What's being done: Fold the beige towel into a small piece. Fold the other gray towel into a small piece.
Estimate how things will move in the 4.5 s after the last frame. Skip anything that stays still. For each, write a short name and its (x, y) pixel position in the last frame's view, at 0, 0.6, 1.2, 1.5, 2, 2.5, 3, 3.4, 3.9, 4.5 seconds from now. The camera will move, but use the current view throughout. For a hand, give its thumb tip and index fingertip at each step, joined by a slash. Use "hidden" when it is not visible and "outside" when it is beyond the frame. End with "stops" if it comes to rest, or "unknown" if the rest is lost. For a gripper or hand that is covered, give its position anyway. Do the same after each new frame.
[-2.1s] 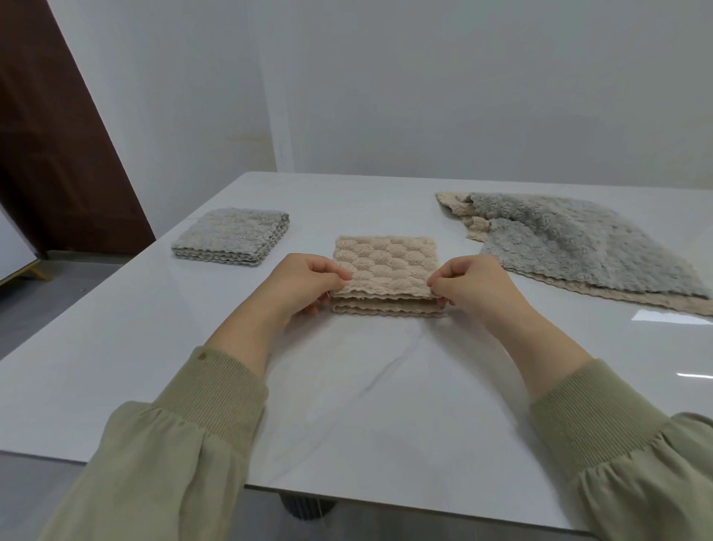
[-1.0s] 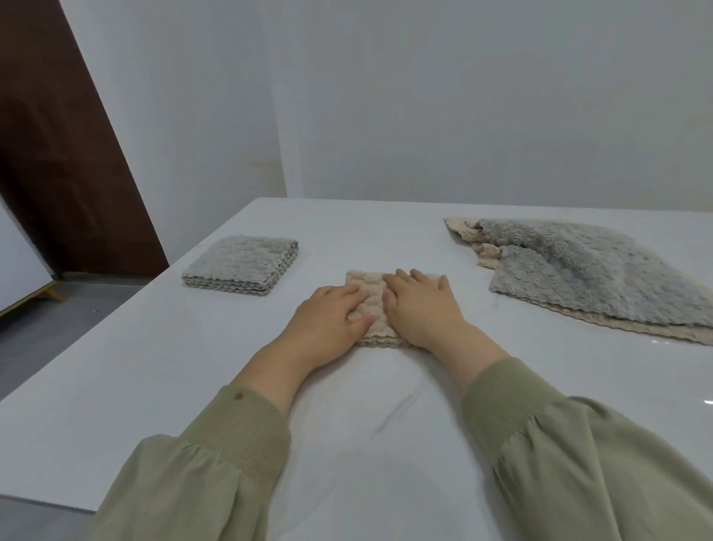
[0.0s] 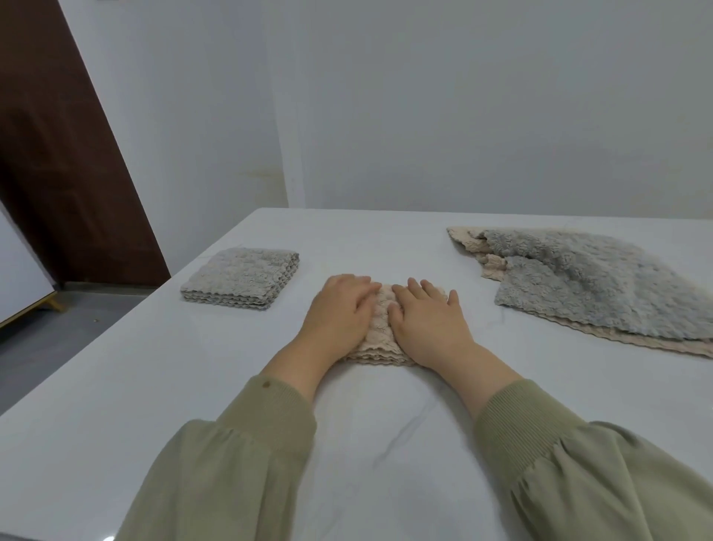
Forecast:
folded beige towel: (388, 322) (395, 322) (392, 267) (394, 239) (394, 226) (397, 222) stops
gray towel: (596, 281) (596, 281) (596, 281) (596, 281) (596, 281) (596, 281) (596, 281) (596, 281) (602, 277) (508, 315)
left hand: (371, 291)/(379, 274) (370, 311)/(375, 291) (351, 263)/(350, 273) (367, 256)/(357, 249) (369, 256)/(357, 241) (369, 256)/(358, 242) (378, 273)/(380, 269) (421, 310)/(408, 302) (422, 331)/(402, 300) (363, 294)/(368, 287)
right hand: (394, 301)/(395, 280) (388, 341)/(394, 293) (385, 280)/(395, 253) (389, 250)/(398, 231) (390, 234)/(397, 215) (393, 234)/(398, 215) (424, 270)/(422, 262) (489, 306)/(486, 301) (544, 290)/(545, 299) (449, 311)/(471, 286)

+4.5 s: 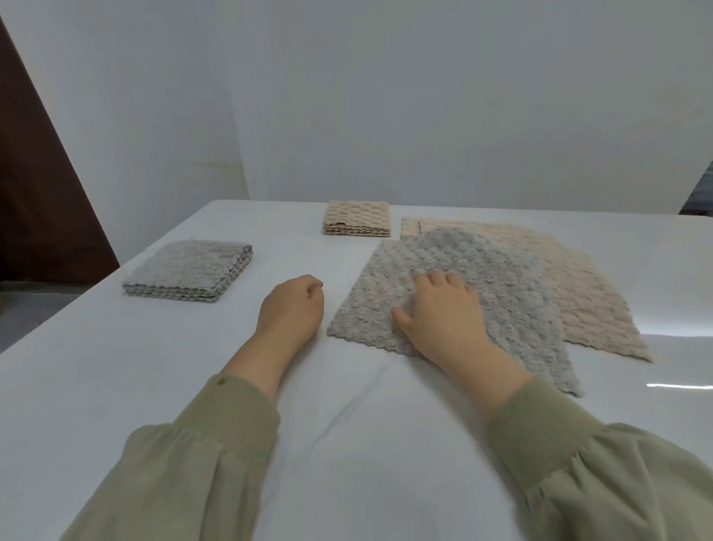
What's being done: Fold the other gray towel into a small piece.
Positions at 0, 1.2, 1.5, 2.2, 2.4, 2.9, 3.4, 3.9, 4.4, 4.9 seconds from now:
gray towel: (459, 303) (359, 342) (369, 341) (356, 337) (356, 334) (363, 314) (363, 309) (362, 303) (361, 308) (364, 314)
left hand: (313, 284)/(319, 278) (290, 283)/(292, 280) (386, 314)/(377, 281) (324, 277)/(322, 273) (327, 289)/(312, 277) (330, 277)/(332, 263) (305, 319)/(289, 342) (311, 346)/(309, 342) (293, 337)/(268, 366) (333, 360)/(331, 315)
right hand: (394, 299)/(416, 275) (382, 304)/(390, 298) (406, 284)/(406, 270) (379, 296)/(382, 287) (385, 290)/(402, 312) (396, 284)/(403, 276) (351, 335)/(355, 310) (358, 330)/(362, 307) (365, 328)/(373, 323) (382, 340)/(393, 309)

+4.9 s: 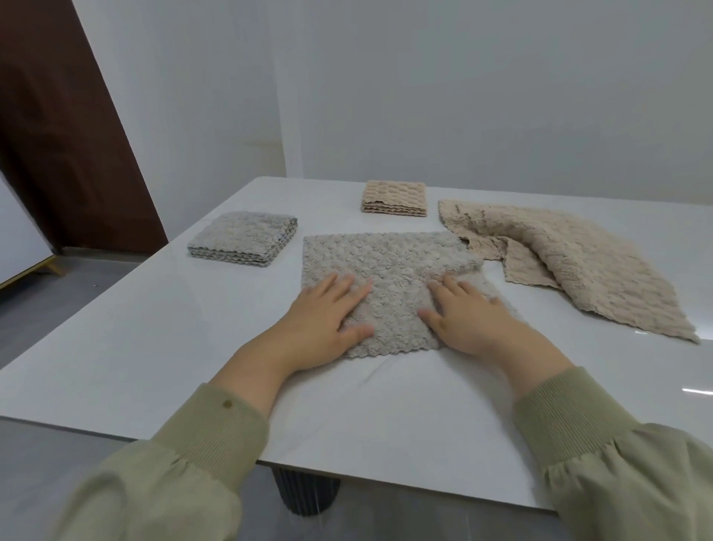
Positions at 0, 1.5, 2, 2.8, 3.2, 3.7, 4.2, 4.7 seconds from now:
gray towel: (396, 290) (388, 314) (385, 313) (407, 300) (395, 272) (400, 280) stops
left hand: (374, 320)/(372, 282) (327, 233)/(331, 221) (324, 241)/(325, 237) (322, 224)/(325, 208) (313, 234)/(321, 236) (317, 272)/(316, 263) (320, 282)/(328, 276) (314, 291)/(331, 284)
right hand: (418, 306)/(428, 281) (440, 232)/(441, 231) (441, 244)/(436, 236) (472, 226)/(466, 218) (477, 236)/(473, 231) (488, 260)/(492, 261) (501, 271)/(495, 266) (505, 281)/(494, 275)

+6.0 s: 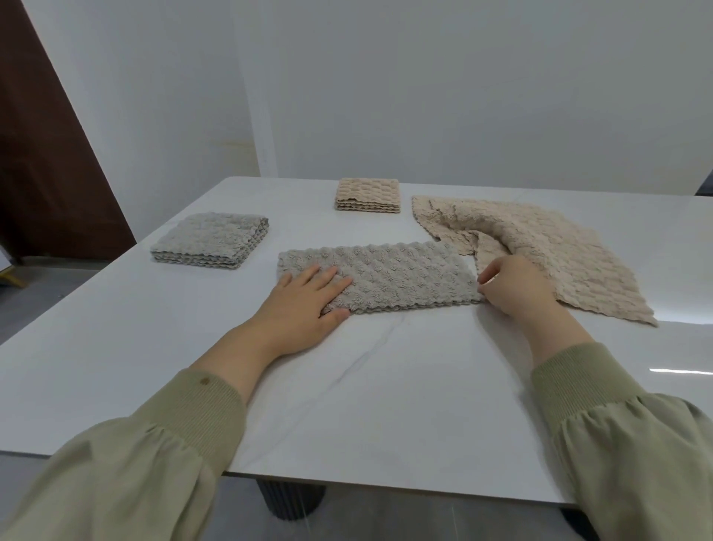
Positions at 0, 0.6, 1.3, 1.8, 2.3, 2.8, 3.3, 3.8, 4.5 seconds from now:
gray towel: (377, 278) (377, 277) (378, 293) (384, 295) (380, 297) (377, 297) (375, 298) (376, 294) (366, 285)
left hand: (346, 306)/(351, 271) (345, 295)/(353, 278) (346, 276)/(336, 255) (353, 269)/(330, 246) (377, 277)/(363, 252) (409, 302)/(398, 267) (409, 306)/(400, 267) (386, 261)/(383, 218) (369, 241)/(356, 258)
right hand: (487, 284)/(479, 280) (429, 286)/(421, 265) (372, 273)/(371, 256) (426, 267)/(428, 250) (447, 266)/(441, 256) (443, 262)/(435, 246) (443, 259)/(442, 249) (435, 243)/(419, 228) (394, 258)/(422, 211)

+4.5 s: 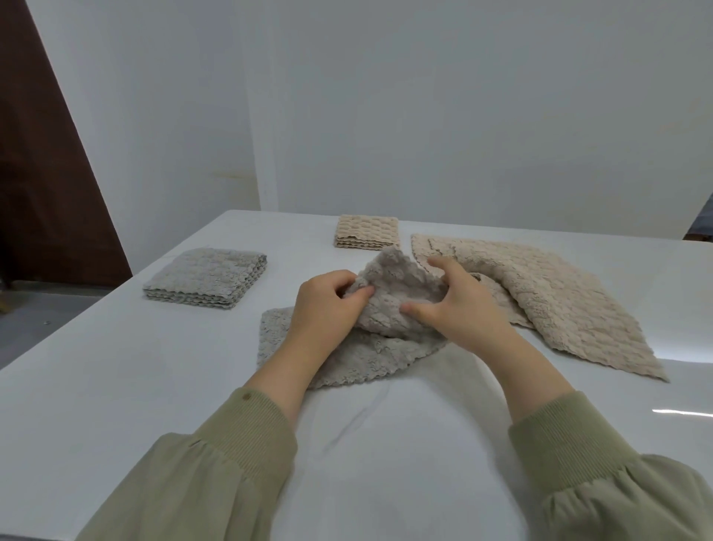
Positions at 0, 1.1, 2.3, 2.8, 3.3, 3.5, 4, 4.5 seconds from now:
gray towel: (365, 329) (408, 382) (409, 384) (406, 378) stops
left hand: (370, 286)/(356, 304) (337, 290)/(325, 274) (352, 287)/(349, 282) (351, 288)/(349, 260) (351, 278)/(351, 264) (348, 284)/(352, 265) (348, 278)/(351, 260) (354, 283)/(361, 268)
right hand: (396, 305)/(424, 256) (423, 295)/(433, 272) (401, 300)/(413, 260) (415, 286)/(411, 281) (415, 286)/(414, 266) (415, 275)/(414, 279) (413, 277)/(419, 276) (417, 277)/(419, 265)

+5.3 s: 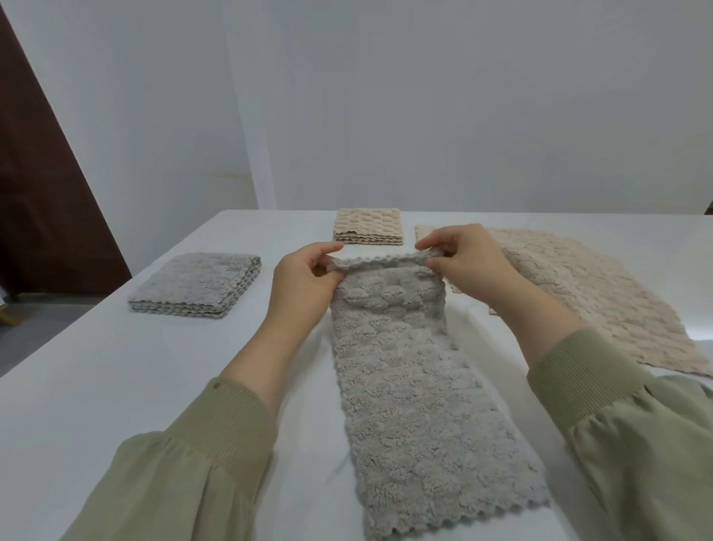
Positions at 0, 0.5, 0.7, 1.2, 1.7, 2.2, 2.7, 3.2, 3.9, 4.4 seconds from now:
gray towel: (414, 385) (412, 382) (386, 310) (389, 330) (387, 334) (388, 335) (387, 335) (378, 336) stops
left hand: (339, 271)/(341, 243) (340, 266)/(349, 266) (340, 252)/(344, 236) (345, 312)/(348, 296) (345, 354)/(353, 345) (350, 363)/(354, 354) (352, 371)/(352, 358) (325, 314)/(322, 318) (330, 296)/(334, 286) (367, 324)/(365, 294)
right hand: (428, 257)/(416, 248) (424, 252)/(422, 260) (421, 232)/(417, 230) (433, 315)/(429, 305) (443, 350)/(439, 348) (445, 353)/(440, 353) (443, 318)/(442, 326) (366, 316)/(367, 288) (367, 318)/(368, 290) (389, 314)/(388, 291)

